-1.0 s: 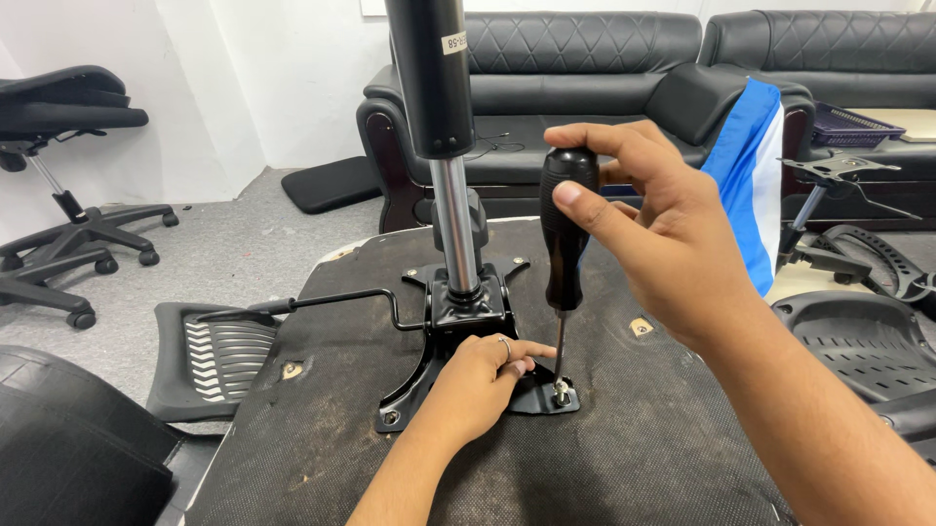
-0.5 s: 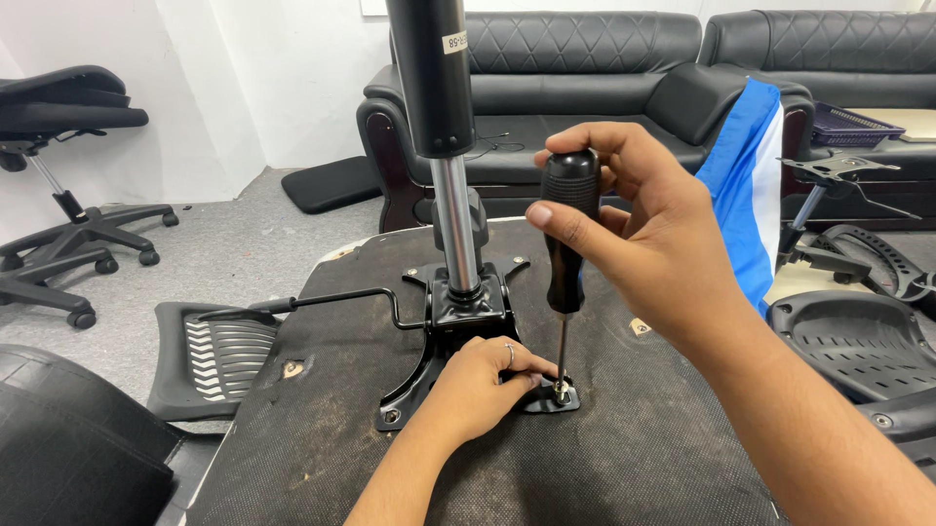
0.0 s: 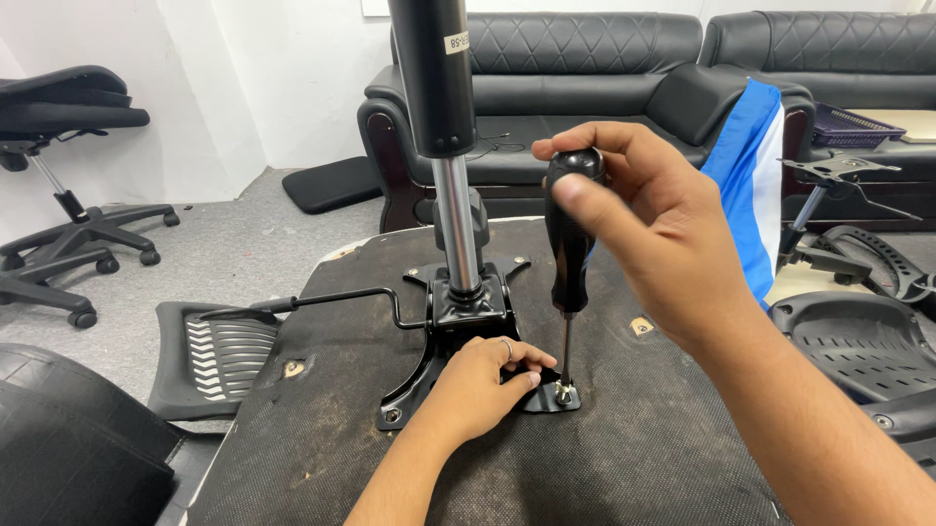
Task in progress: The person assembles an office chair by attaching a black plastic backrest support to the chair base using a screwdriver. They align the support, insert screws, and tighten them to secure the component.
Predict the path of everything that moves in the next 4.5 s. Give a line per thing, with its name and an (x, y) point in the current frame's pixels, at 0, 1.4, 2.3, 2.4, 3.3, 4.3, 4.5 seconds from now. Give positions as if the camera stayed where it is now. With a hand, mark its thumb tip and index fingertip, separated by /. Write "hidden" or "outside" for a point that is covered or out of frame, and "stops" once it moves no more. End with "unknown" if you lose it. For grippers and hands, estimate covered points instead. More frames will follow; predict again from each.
black-handled screwdriver: (570, 263) (576, 263) (580, 267) stops
right hand: (570, 191)/(561, 146) (583, 195)/(572, 138) (567, 204)/(579, 148) (574, 197)/(585, 145) (581, 204)/(604, 131) (569, 209)/(596, 149) (583, 199)/(594, 141)

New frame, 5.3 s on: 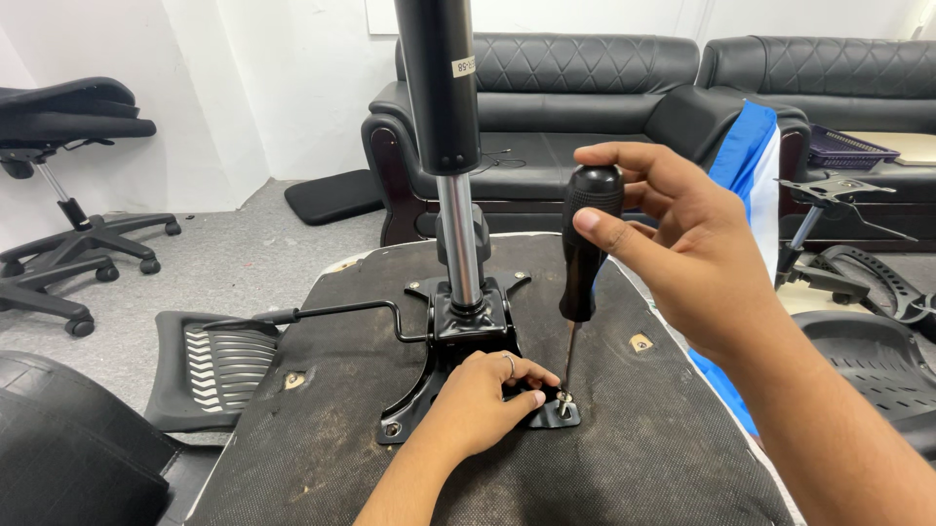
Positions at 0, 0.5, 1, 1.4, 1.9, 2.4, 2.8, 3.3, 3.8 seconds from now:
black-handled screwdriver: (581, 281) (583, 278) (579, 294) (599, 284) (620, 275) (608, 289) (596, 264) (569, 333) (536, 354)
small silver screw: (565, 403) (565, 403) (565, 403) (565, 403) (565, 403) (549, 430) (483, 407) (417, 383) (307, 420)
left hand: (542, 399)/(552, 385) (544, 401)/(553, 385) (552, 405)/(559, 385) (552, 402)/(558, 393) (531, 430)/(544, 404) (556, 445)/(555, 408) (509, 376)/(515, 356) (427, 385)/(432, 367) (328, 420)/(317, 411)
right hand: (582, 225)/(585, 161) (576, 229)/(586, 158) (576, 249)/(571, 179) (602, 233)/(610, 167) (628, 221)/(642, 158) (604, 233)/(623, 163) (641, 214)/(691, 165) (642, 294)/(682, 275) (601, 302)/(626, 292)

